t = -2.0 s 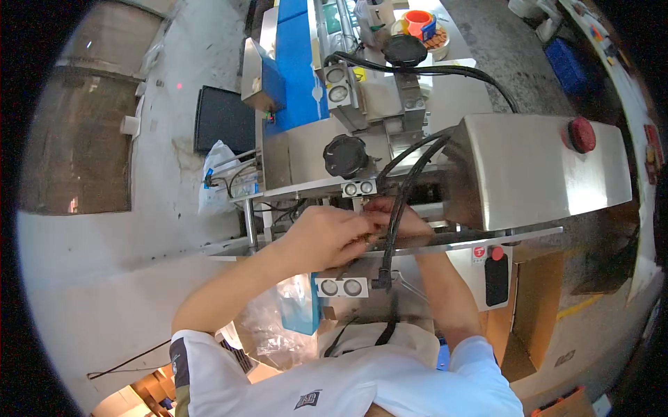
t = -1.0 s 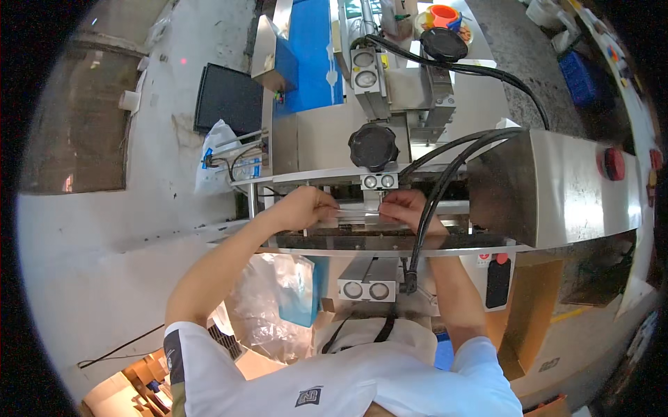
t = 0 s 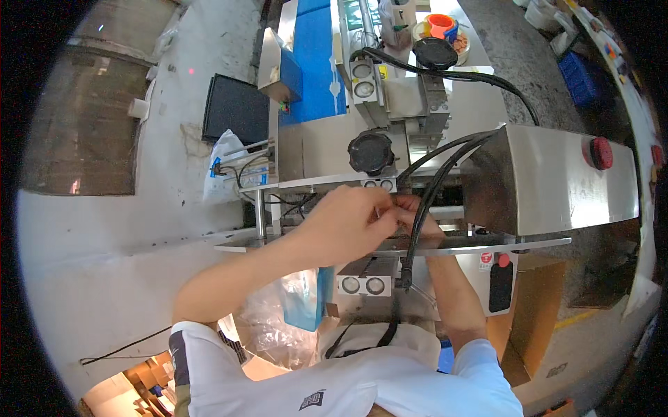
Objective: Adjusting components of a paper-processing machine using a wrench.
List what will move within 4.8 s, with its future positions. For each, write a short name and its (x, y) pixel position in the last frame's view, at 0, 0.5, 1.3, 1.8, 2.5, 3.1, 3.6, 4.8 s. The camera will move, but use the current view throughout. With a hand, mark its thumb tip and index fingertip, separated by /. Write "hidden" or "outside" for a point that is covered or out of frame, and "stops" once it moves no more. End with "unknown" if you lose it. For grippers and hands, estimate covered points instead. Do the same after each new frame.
left hand: (393, 219)/(387, 217) (342, 221)/(353, 213) (348, 224)/(348, 226) (354, 219)/(352, 220) (369, 224)/(376, 221) (339, 228)/(340, 224) (348, 217)/(350, 216) (332, 229)/(338, 225)
right hand: (388, 209)/(384, 210) (403, 205)/(391, 209) (390, 208)/(387, 213) stops

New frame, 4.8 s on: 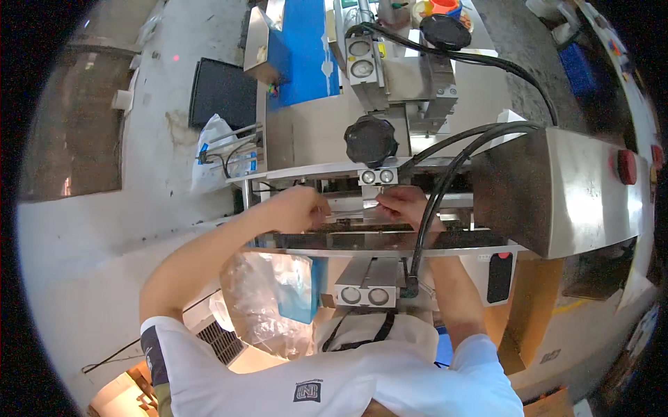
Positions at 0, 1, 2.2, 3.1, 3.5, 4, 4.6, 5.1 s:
silver L-shaped hex key: (355, 212) (360, 202) (377, 207) (355, 208) (359, 205) (368, 202) (371, 202) (362, 203)
left hand: (326, 222)/(332, 216) (339, 208)/(340, 205) (381, 226)/(363, 230) (327, 213)/(325, 212) (335, 210)/(335, 208) (349, 208)/(352, 205) (360, 206)/(362, 204) (333, 208)/(334, 206)

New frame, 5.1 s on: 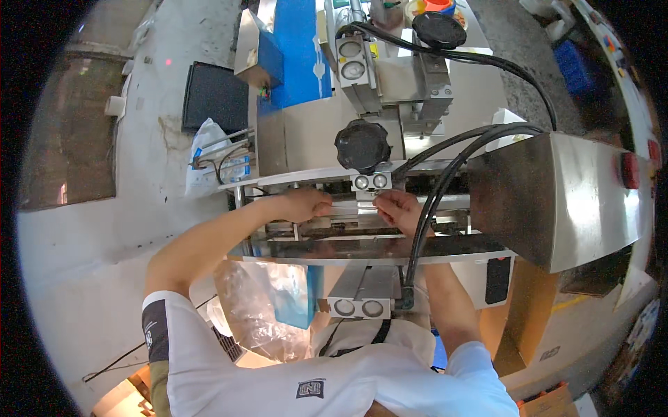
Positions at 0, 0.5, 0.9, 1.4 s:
silver L-shaped hex key: (354, 207) (357, 210) (357, 210) (371, 210)
left hand: (325, 214)/(326, 211) (343, 215)/(341, 216) (336, 216)/(333, 216) (360, 220)/(364, 210)

